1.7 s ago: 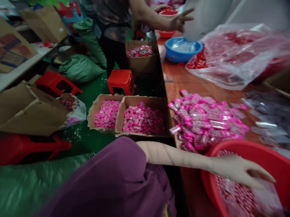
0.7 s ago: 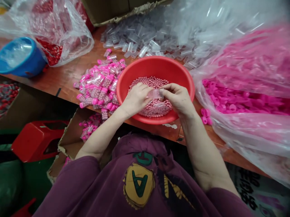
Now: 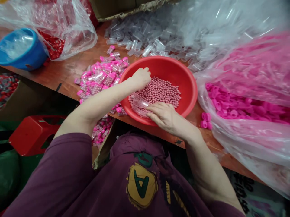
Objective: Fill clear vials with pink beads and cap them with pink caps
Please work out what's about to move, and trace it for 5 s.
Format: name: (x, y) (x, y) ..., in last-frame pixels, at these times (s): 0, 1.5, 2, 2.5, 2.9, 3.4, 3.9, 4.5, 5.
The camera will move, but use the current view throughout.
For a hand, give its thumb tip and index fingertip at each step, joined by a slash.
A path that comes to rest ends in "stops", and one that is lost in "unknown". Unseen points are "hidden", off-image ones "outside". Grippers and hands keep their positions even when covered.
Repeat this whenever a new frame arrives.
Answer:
clear plastic vial: hidden (154, 96) (151, 94) (148, 93) (152, 94) (149, 94) (149, 94) (152, 96) (149, 96)
pink hinged cap: hidden hidden hidden (174, 87) (156, 85) (151, 87) (152, 87) (154, 87) (152, 91)
left hand: (145, 80)/(146, 81) (154, 87)/(154, 92) unknown

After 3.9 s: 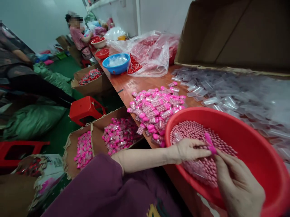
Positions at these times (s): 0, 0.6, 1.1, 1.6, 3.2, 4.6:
clear plastic vial: (204, 150) (207, 155) (205, 154) (206, 160) (206, 153) hidden
pink hinged cap: (211, 145) (212, 146) (211, 151) (221, 157) (211, 147) hidden
left hand: (229, 159)/(214, 154) (221, 153)/(211, 151) (222, 169)/(217, 161) (225, 167)/(218, 164) (219, 163)/(212, 152) (160, 98)/(159, 93)
right hand: (213, 158)/(211, 152) (196, 151)/(213, 142) (207, 156)/(217, 140) (215, 166)/(226, 150) (195, 151)/(212, 135) (195, 152)/(193, 146)

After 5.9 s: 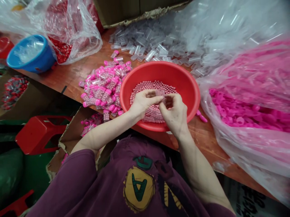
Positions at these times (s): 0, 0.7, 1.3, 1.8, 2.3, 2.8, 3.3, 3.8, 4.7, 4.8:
clear plastic vial: (161, 95) (161, 94) (171, 102) (161, 104) (157, 104) (156, 105) (155, 106) (157, 106) (154, 107) (155, 108)
pink hinged cap: (202, 116) (202, 116) (200, 111) (197, 103) (160, 100) (160, 101) (166, 102) (166, 106) (164, 106) (164, 104)
left hand: (165, 97)/(159, 92) (158, 95)/(159, 97) (173, 102)/(176, 101) (160, 105)/(166, 99) (164, 104)/(164, 104) (162, 102)/(162, 103) (163, 102)/(161, 101) (165, 103)/(163, 100) (168, 104)/(161, 103) (168, 104)/(162, 103)
right hand: (160, 101)/(162, 97) (203, 129)/(198, 126) (190, 114)/(189, 113) (196, 104)/(199, 101) (164, 101)/(162, 99) (164, 103)/(161, 100) (169, 105)/(174, 93) (164, 106)/(168, 106) (162, 111)/(167, 101) (167, 105)/(173, 97)

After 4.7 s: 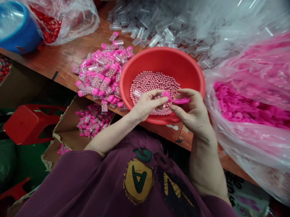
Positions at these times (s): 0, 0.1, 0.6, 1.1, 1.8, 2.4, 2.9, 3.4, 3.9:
clear plastic vial: (160, 99) (161, 100) (163, 101) (164, 102) (94, 80) hidden hidden hidden hidden
pink hinged cap: (172, 98) (173, 97) (167, 94) (168, 95) (103, 80) hidden hidden hidden hidden
clear plastic vial: hidden hidden hidden hidden hidden hidden (174, 90) (183, 87) (164, 94)
left hand: (177, 97)/(168, 95) (176, 97)/(169, 95) (168, 93)/(169, 91) (169, 98)/(167, 92) (130, 78)/(129, 67) (148, 79)/(151, 79) (171, 98)/(173, 95) (185, 89)/(188, 86) (176, 89)/(172, 91)
right hand: (169, 104)/(175, 93) (175, 98)/(181, 90) (156, 104)/(169, 84) (158, 105)/(165, 89) (159, 107)/(160, 108) (177, 89)/(178, 75) (198, 87)/(193, 82) (198, 87)/(190, 79) (203, 92)/(196, 90)

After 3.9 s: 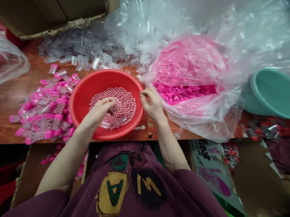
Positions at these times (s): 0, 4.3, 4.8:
plastic bag of pink caps: (190, 87) (198, 87) (194, 86)
left hand: (118, 102)/(118, 103) (170, 96)/(164, 85) (177, 104)/(179, 98)

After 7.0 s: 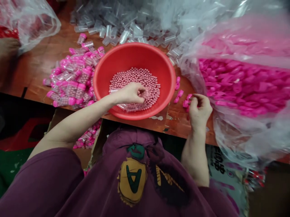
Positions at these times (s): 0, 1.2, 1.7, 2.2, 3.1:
clear plastic vial: (145, 94) (150, 89) (148, 91) (148, 94) (146, 93)
pink hinged cap: (188, 101) (155, 79) (150, 83) (149, 86) (148, 84)
left hand: (141, 100)/(142, 99) (150, 88)/(155, 86) (151, 88)/(152, 90) (150, 89)/(150, 91) (153, 90)/(152, 91)
right hand: (192, 99)/(190, 95) (159, 85)/(159, 79) (158, 87)/(155, 83) (156, 93)/(152, 86) (153, 92)/(149, 88)

